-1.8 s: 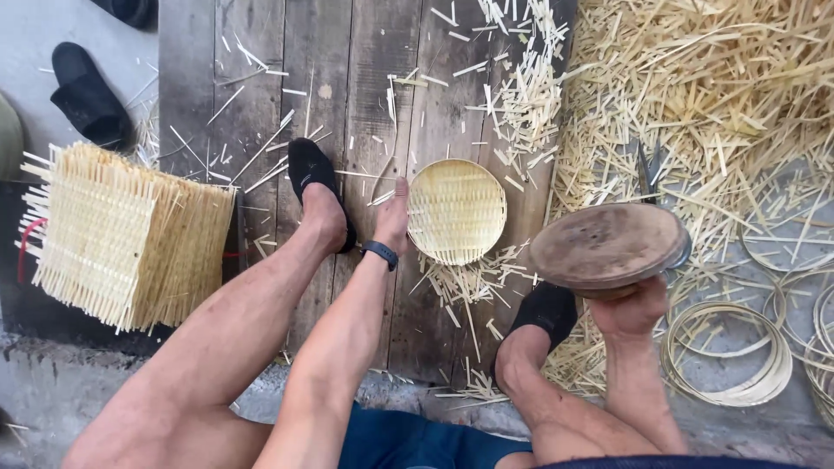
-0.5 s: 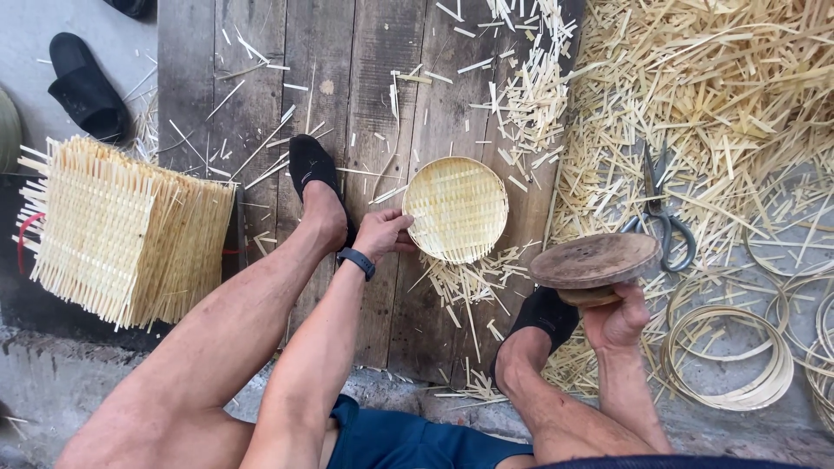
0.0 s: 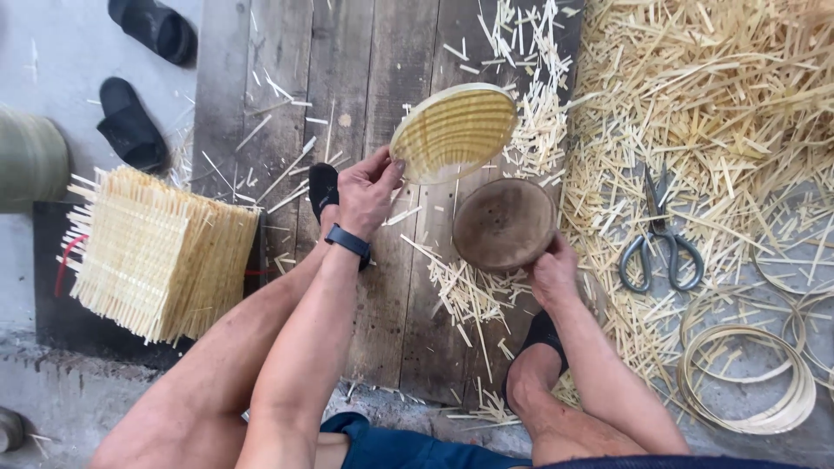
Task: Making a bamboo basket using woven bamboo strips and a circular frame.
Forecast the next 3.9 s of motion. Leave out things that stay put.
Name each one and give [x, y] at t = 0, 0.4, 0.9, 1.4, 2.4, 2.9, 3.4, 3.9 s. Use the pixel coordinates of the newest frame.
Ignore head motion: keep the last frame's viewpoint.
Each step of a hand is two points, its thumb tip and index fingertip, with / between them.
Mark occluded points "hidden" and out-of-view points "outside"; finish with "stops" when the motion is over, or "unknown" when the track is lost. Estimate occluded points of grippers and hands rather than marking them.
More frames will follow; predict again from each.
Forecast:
round woven bamboo mat: [453, 133] [516, 216] [508, 230] [521, 233] [517, 255] [630, 211] [497, 231] [500, 235]
thin bamboo hoop: [453, 129] [510, 227] [501, 237] [509, 240] [501, 235] [499, 313] [457, 333] [457, 333]
left hand: [401, 167]/[397, 147] [456, 237]/[464, 223] [454, 233]/[448, 223] [440, 229]/[453, 226] [449, 200]/[455, 199] [494, 263]/[496, 260] [448, 228]/[443, 223] [453, 225]/[446, 211]
right hand: [531, 242]/[535, 222] [575, 247]/[547, 244] [552, 257]/[550, 248] [576, 258]/[545, 238] [577, 272]/[569, 255] [648, 273]/[646, 249] [532, 272]/[534, 271] [544, 250]/[550, 246]

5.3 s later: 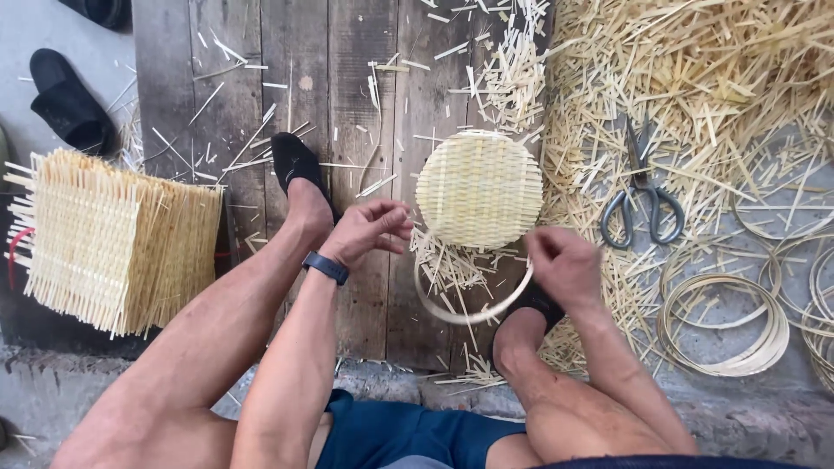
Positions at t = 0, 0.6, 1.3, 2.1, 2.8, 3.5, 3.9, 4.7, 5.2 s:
round woven bamboo mat: [480, 190] [480, 190] [480, 190] [486, 191] [490, 191] [477, 196] [477, 183] [488, 190] [494, 176]
thin bamboo hoop: [473, 271] [503, 171] [486, 182] [485, 184] [483, 183] [483, 191] [482, 188] [492, 193] [495, 182]
left hand: [408, 226]/[413, 224] [427, 169]/[432, 153] [436, 175]/[431, 160] [431, 179]/[424, 173] [431, 183]/[425, 175] [434, 180]/[426, 177] [487, 135]/[485, 127] [495, 131]/[487, 131] [497, 127]/[487, 132]
right hand: [528, 239]/[528, 236] [571, 180]/[577, 166] [543, 187]/[547, 179] [535, 192]/[545, 186] [538, 187]/[542, 181] [540, 189]/[545, 184] [532, 195]/[539, 189] [481, 239]/[474, 252] [491, 234]/[488, 247]

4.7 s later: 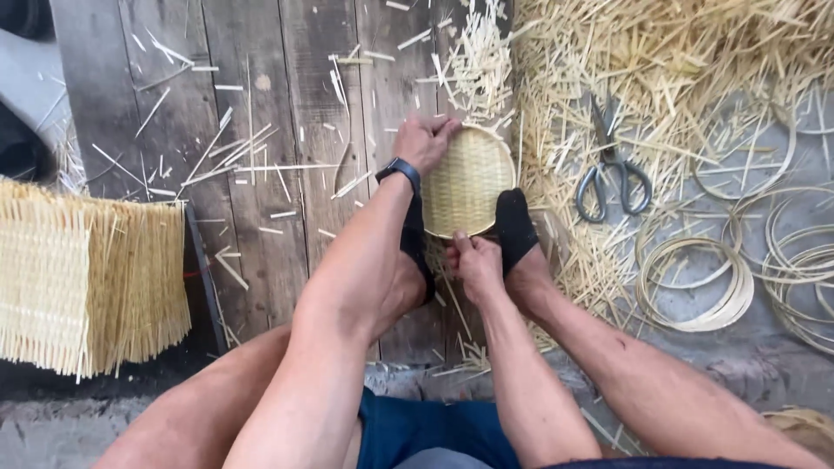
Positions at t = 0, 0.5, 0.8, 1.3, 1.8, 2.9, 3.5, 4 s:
round woven bamboo mat: [464, 181] [465, 170] [451, 180] [448, 177] [448, 182] hidden hidden hidden
thin bamboo hoop: [464, 181] [465, 170] [451, 178] [448, 173] [448, 180] [462, 164] [462, 164] [453, 179]
round wooden mold: hidden hidden hidden hidden hidden [481, 162] [483, 148] [499, 164]
metal scissors: [609, 156] [609, 156] [609, 156] [609, 156] [609, 156] [593, 163] [565, 198] [578, 193]
left hand: [459, 118]/[451, 118] [460, 114]/[450, 120] [447, 122]/[442, 120] [440, 118]/[437, 117] [439, 127]/[434, 128] [468, 192]/[467, 135] [475, 175]/[431, 109] [406, 171]/[401, 169]
right hand: [457, 229]/[451, 243] [466, 223]/[465, 236] [482, 188]/[484, 191] [477, 130]/[480, 142] [482, 126]/[483, 142] [582, 208]/[604, 189] [543, 225]/[564, 231] [554, 211]/[577, 220]

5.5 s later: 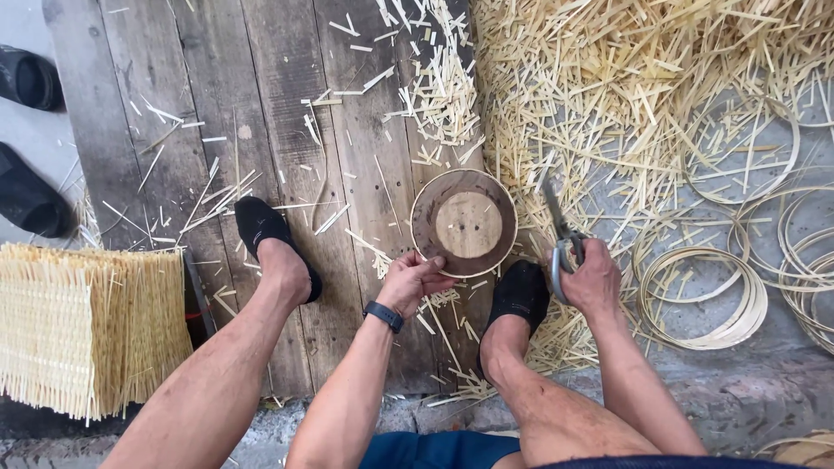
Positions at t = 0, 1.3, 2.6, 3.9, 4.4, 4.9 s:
round woven bamboo mat: hidden hidden hidden [443, 237] [439, 241] [453, 220]
thin bamboo hoop: [464, 223] [447, 226] [445, 243] [441, 237] [437, 240] [452, 220]
round wooden mold: [464, 223] [464, 223] [440, 244] [567, 230] [585, 213] [595, 200]
metal scissors: [563, 237] [540, 207] stops
left hand: [440, 261]/[433, 265] [423, 262]/[413, 266] [382, 240]/[405, 241] [391, 232]/[379, 226] [426, 189]/[418, 179] [401, 208]/[398, 201]
right hand: [549, 254]/[579, 254] [433, 268]/[452, 188] [418, 267]/[448, 209] [574, 236]/[598, 199] [561, 222]/[620, 184] [494, 247]/[500, 235]

